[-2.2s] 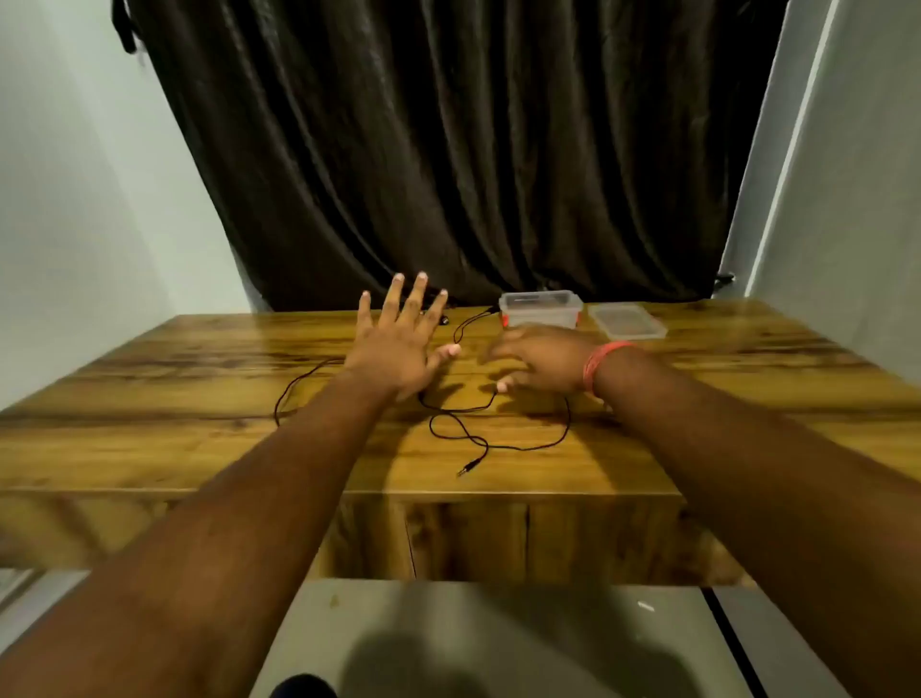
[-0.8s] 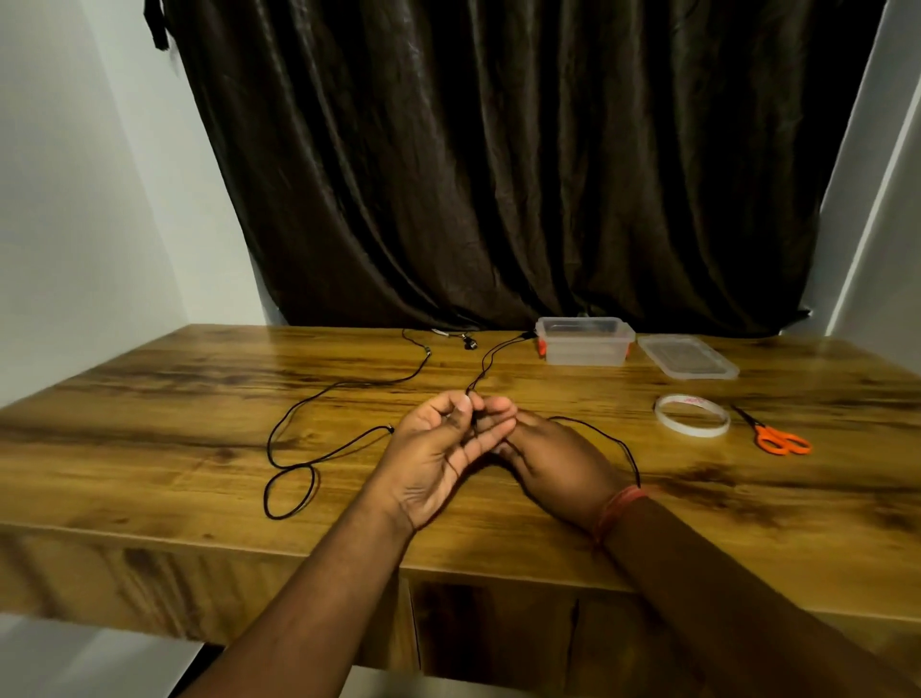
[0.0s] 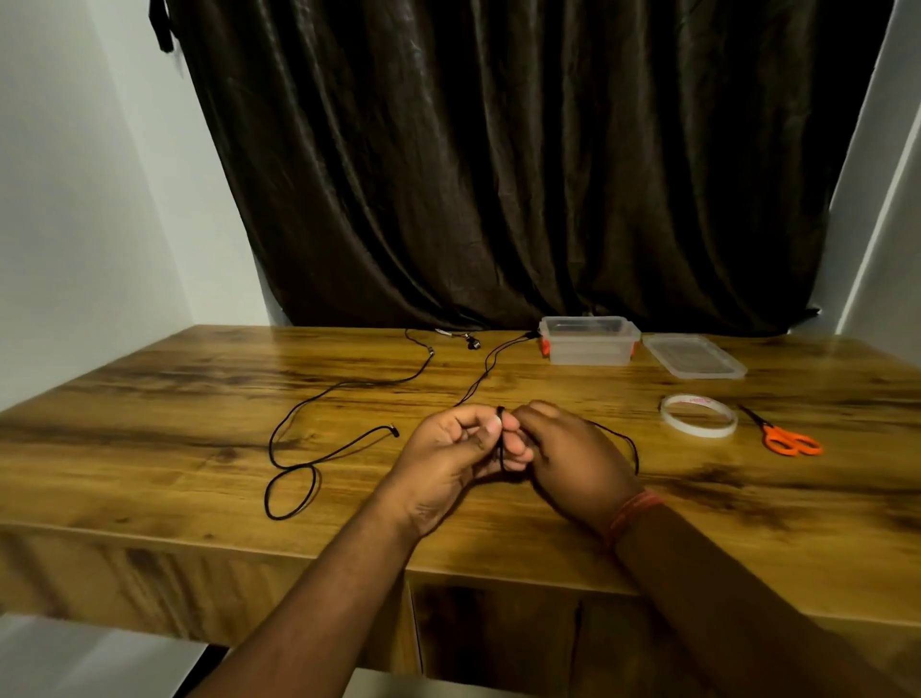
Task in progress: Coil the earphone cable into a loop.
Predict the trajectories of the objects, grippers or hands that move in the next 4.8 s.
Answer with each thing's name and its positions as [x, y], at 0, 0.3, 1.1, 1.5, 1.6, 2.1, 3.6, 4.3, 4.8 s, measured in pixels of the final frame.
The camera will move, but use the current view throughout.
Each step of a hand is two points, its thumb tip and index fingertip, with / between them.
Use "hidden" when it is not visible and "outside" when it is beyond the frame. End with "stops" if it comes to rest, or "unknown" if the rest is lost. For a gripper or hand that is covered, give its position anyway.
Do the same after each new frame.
black wired earphones: [501, 435] [480, 421] [492, 430] [495, 418] [503, 450] [476, 417] [511, 446] [476, 415] [510, 444]
left hand: [504, 422]/[517, 430] [478, 405]/[493, 403] [489, 416]/[505, 414] [492, 427]/[508, 437] [500, 439]/[517, 453] [472, 404]/[489, 397] [505, 435]/[523, 454] [473, 403]/[492, 396] [508, 432]/[524, 455]
right hand: [519, 432]/[505, 429] [483, 461]/[479, 450] [505, 443]/[496, 439] [499, 448]/[498, 446] [513, 432]/[514, 435] [495, 452]/[496, 452] [521, 419]/[521, 423] [486, 464]/[488, 460] [525, 418]/[527, 424]

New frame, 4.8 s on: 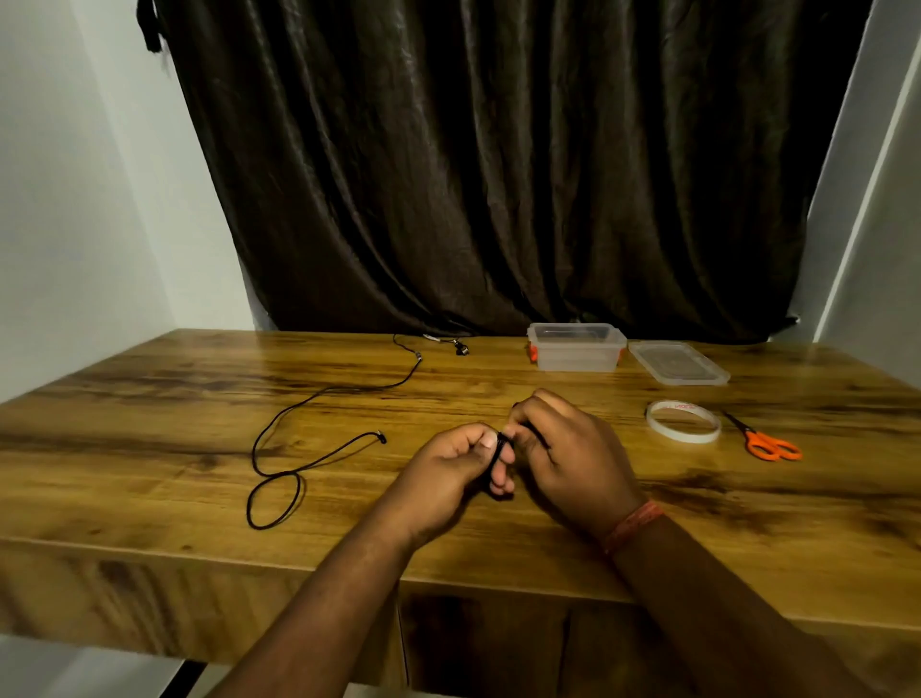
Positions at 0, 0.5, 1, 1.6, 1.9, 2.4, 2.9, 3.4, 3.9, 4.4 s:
black wired earphones: [498, 450] [462, 424] [503, 442] [479, 420] [481, 425] [497, 444] [500, 451] [502, 469] [505, 464] [522, 465]
left hand: [496, 438]/[512, 461] [455, 404]/[471, 403] [498, 442]/[512, 458] [463, 415]/[472, 419] [465, 416]/[474, 421] [488, 436]/[492, 457] [488, 421]/[499, 447] [495, 427]/[499, 462] [481, 425]/[499, 424] [495, 453]/[517, 454]
right hand: [513, 425]/[515, 431] [475, 472]/[479, 469] [514, 422]/[514, 428] [493, 445]/[486, 445] [495, 449]/[483, 441] [498, 448]/[483, 423] [506, 438]/[505, 439] [502, 439]/[504, 439] [508, 431]/[512, 436] [517, 426]/[519, 430]

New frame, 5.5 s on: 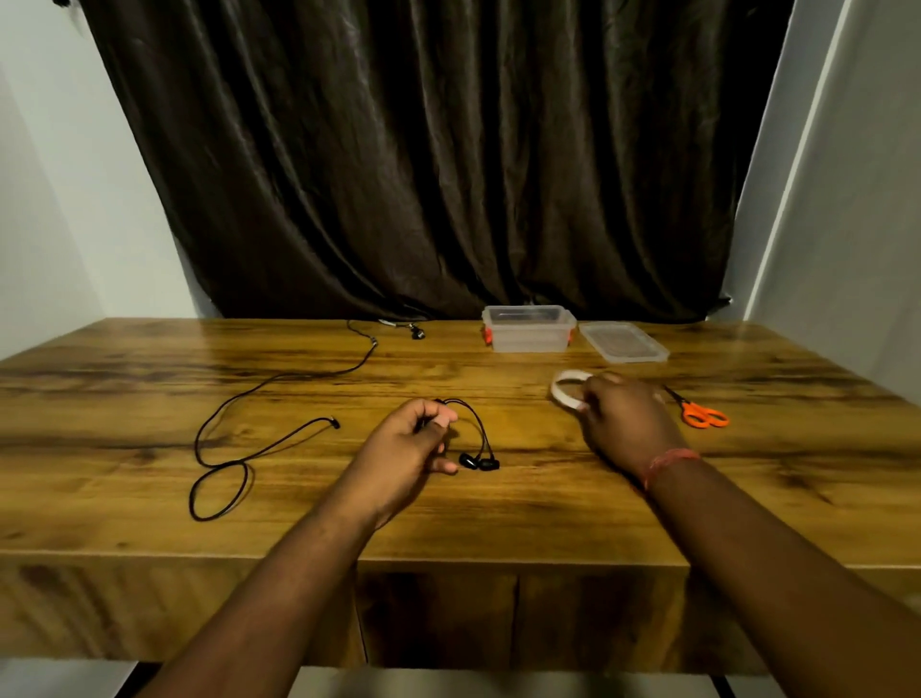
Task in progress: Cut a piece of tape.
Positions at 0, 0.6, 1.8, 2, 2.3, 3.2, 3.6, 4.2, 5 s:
black wired earphones: [458, 429] [451, 429] [463, 446] [465, 447] [467, 444] [442, 410] [433, 407] stops
roll of clear tape: [578, 390] [482, 422] [482, 422] [483, 422] [491, 426] [509, 411] [496, 417] [493, 440] [488, 441]
orange-handled scissors: [695, 412] [695, 412] [695, 412] [695, 412] [695, 412] [695, 412] [695, 412] [687, 405] [626, 426]
left hand: [444, 419]/[456, 419] [464, 423]/[452, 408] [457, 426]/[459, 420] [455, 423]/[458, 423] [461, 428]/[469, 436] [426, 392]/[427, 401] [418, 389]/[419, 398] [423, 399]/[427, 407] [421, 401]/[427, 408]
right hand: [576, 409]/[571, 403] [494, 446]/[488, 439] [498, 438]/[492, 433] [499, 435]/[493, 431] [514, 427]/[508, 432] [545, 391]/[538, 406] [533, 402]/[521, 411] [689, 404]/[711, 385] [633, 424]/[637, 425]

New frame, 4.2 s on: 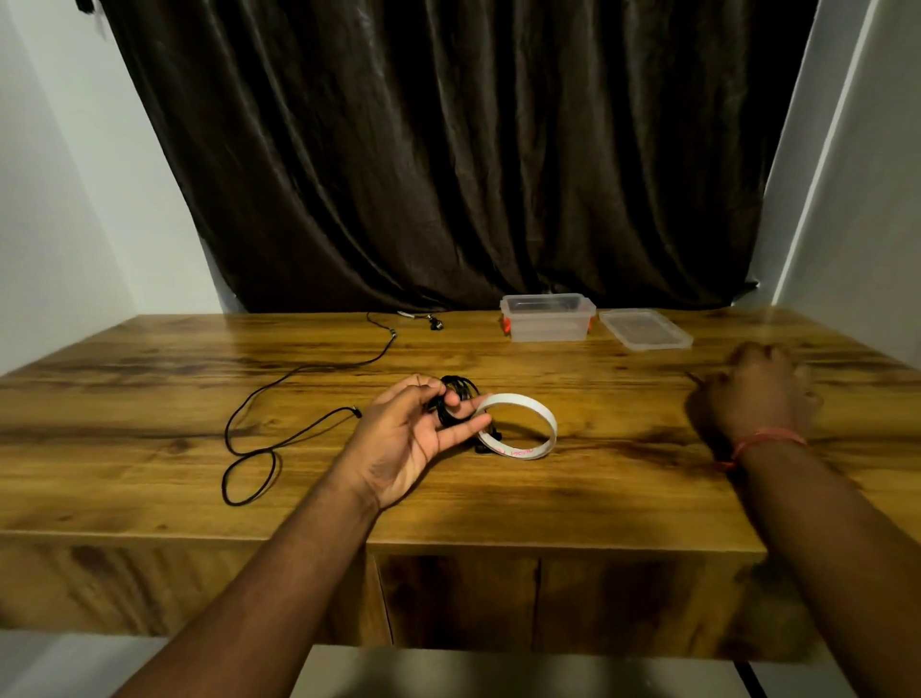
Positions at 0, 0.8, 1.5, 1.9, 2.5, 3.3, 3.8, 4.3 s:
roll of clear tape: [515, 426] [512, 426] [511, 428] [511, 428] [511, 428] [487, 398] [476, 388] [486, 389]
orange-handled scissors: [712, 391] [648, 413] [641, 459] [626, 460] [624, 438] [530, 380] [490, 436] [483, 440]
right hand: [715, 390]/[738, 371] [656, 412]/[660, 412] [657, 452]/[656, 447] [652, 463]/[652, 462] [637, 443]/[659, 445] [522, 403]/[506, 412] [508, 422]/[465, 494] [490, 441]/[468, 491]

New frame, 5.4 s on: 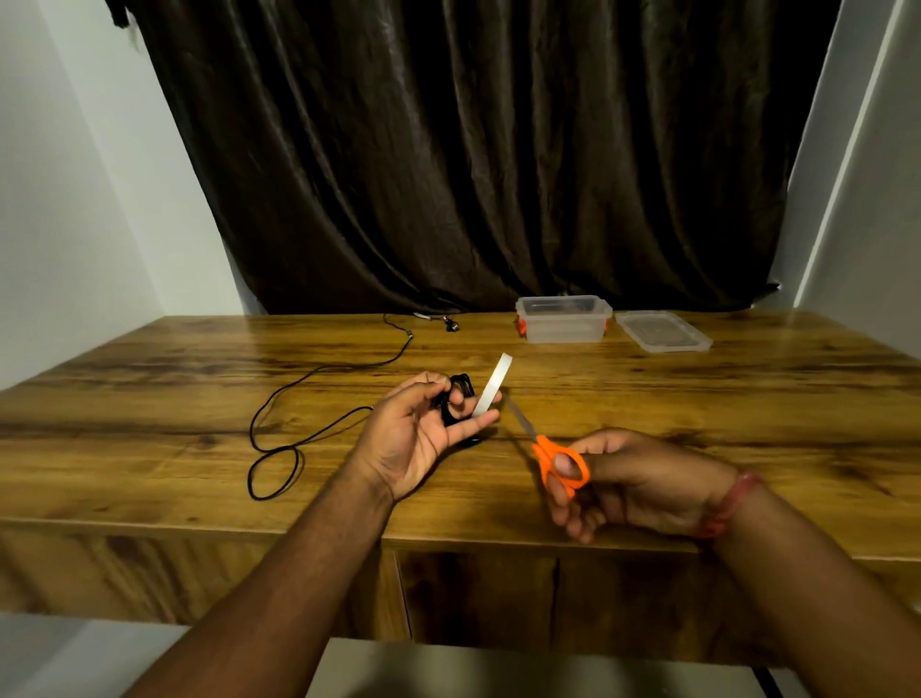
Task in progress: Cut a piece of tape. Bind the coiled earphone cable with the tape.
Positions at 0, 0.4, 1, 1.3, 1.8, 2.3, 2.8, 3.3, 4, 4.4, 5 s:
black wired earphones: [458, 399] [461, 402] [469, 407] [472, 413] [475, 413] [476, 419] [492, 425] [493, 442] [501, 437] [508, 437] [504, 430]
roll of clear tape: [492, 386] [498, 391] [506, 402] [512, 415] [547, 418] [622, 402] [638, 406] stops
orange-handled scissors: [547, 452] [692, 410] [702, 416] stops
small piece of clear tape: hidden hidden hidden hidden hidden hidden hidden hidden [504, 429] [518, 417] [515, 413]
left hand: [451, 385]/[453, 391] [455, 387]/[459, 394] [461, 397]/[468, 402] [469, 404]/[475, 409] [468, 401]/[477, 408] [469, 402]/[479, 412] [487, 413]/[487, 419] [498, 429]/[498, 433] [493, 432]/[497, 434] [501, 416]/[506, 434] [490, 417]/[509, 413]
right hand: [558, 459]/[562, 493] [686, 416]/[716, 428] [594, 382]/[585, 356] [533, 404]/[509, 395] [562, 422]/[559, 426] [617, 408]/[616, 413] [523, 414]/[514, 405] [500, 433]/[501, 427] [514, 438]/[506, 434] [530, 408]/[528, 412] [521, 408]/[517, 413]

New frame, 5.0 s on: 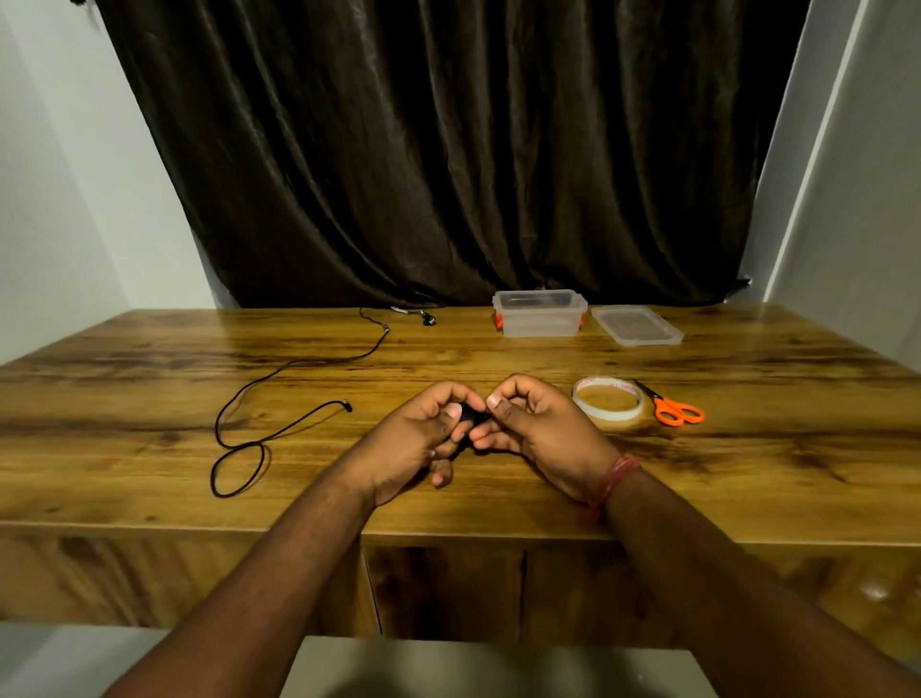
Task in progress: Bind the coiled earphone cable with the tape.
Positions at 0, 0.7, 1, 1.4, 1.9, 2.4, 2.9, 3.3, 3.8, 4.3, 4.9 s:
left hand: [460, 411]/[479, 406] [461, 413]/[464, 407] [459, 413]/[465, 409] [461, 412]/[466, 410] [457, 412]/[465, 412] [456, 409]/[464, 401] [451, 404]/[459, 395] [456, 408]/[461, 400] [465, 411]/[469, 419] [460, 395]/[471, 415] [473, 418]/[471, 423]
right hand: [491, 402]/[486, 407] [496, 394]/[492, 401] [493, 399]/[487, 403] [483, 404]/[479, 401] [471, 416]/[474, 416] [471, 432]/[466, 423] [443, 444]/[447, 408] [473, 424]/[463, 404] [483, 413]/[473, 406] stops

